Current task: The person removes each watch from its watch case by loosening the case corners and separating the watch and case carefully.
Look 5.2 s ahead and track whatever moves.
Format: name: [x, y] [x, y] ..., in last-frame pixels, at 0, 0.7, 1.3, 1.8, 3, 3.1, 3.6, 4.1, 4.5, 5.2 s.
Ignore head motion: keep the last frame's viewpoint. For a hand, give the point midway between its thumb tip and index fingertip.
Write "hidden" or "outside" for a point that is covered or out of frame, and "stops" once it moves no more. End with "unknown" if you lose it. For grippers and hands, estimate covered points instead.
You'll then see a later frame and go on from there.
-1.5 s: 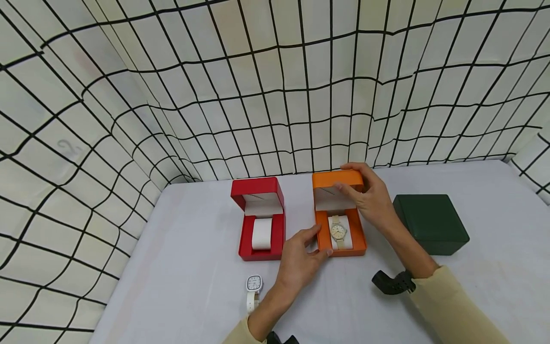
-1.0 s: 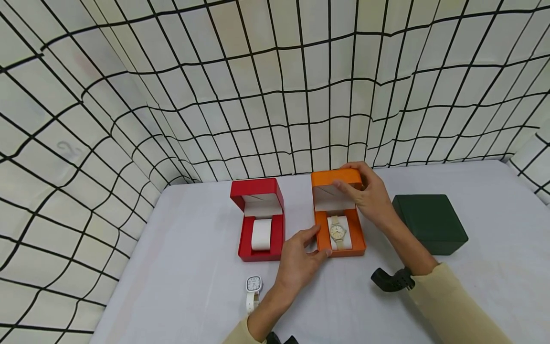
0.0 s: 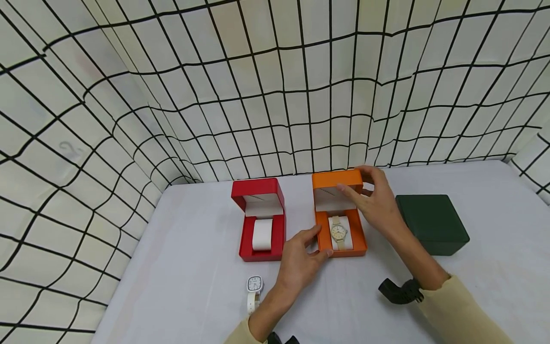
left hand: [316, 236] [316, 236] [316, 236] [316, 236] [316, 236] [316, 236] [316, 236] [316, 237] [312, 233] [313, 217]
right hand: [337, 178] [344, 197] [337, 209] [328, 220] [322, 229] [322, 228] [323, 225] [323, 222] [322, 221] [318, 225]

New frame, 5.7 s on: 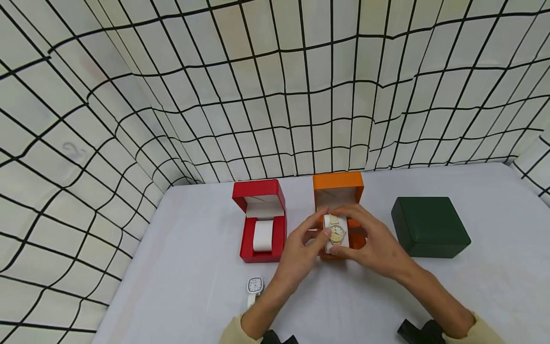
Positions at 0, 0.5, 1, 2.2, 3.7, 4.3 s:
white watch cushion: [337, 233] [337, 235] [337, 237] [330, 238] [328, 240] [326, 241]

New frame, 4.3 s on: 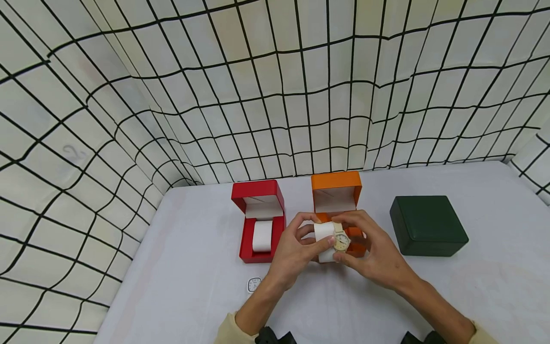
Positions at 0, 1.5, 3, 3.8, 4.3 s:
cream and gold round watch: [341, 242] [343, 240] [342, 274] [341, 283] [341, 284]
white watch cushion: [325, 241] [324, 230] [324, 225] stops
left hand: [316, 230] [310, 221] stops
right hand: [320, 235] [330, 235] [328, 260] [328, 271] [329, 274]

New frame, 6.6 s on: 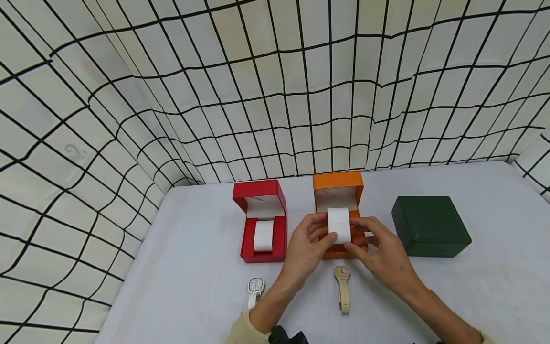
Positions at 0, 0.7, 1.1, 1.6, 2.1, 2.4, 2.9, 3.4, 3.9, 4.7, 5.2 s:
left hand: [322, 224] [322, 226] [322, 227] [323, 225] [324, 227] [324, 228] [323, 229] [323, 230] [323, 230] [342, 223] [364, 230]
right hand: [335, 234] [336, 233] [336, 232] [337, 230] [338, 230] [338, 231] [336, 233] [337, 234] [338, 233] [364, 217] [395, 218]

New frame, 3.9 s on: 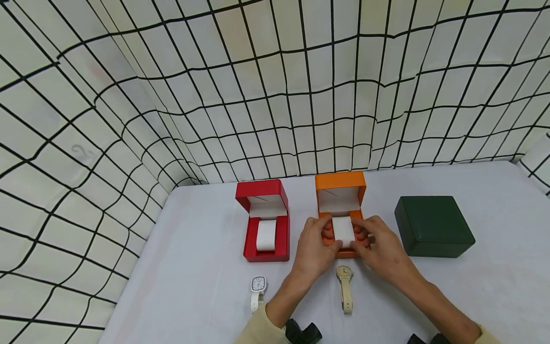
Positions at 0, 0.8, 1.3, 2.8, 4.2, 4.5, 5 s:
left hand: [326, 230] [345, 223] [367, 230] [389, 242] [401, 237] stops
right hand: [340, 233] [367, 217] [398, 218] [420, 221] [427, 226] stops

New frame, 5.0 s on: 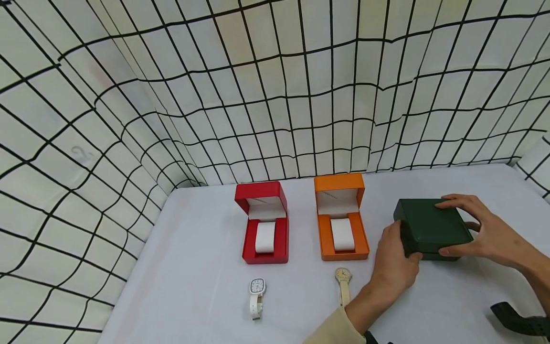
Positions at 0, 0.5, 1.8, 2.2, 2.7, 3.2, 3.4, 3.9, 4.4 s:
dark green watch box: [432, 228] [433, 227] [431, 219] [430, 217] stops
right hand: [425, 226] [424, 217] [429, 184] [436, 179] [439, 200] [419, 222] [415, 225] [416, 230] [419, 230]

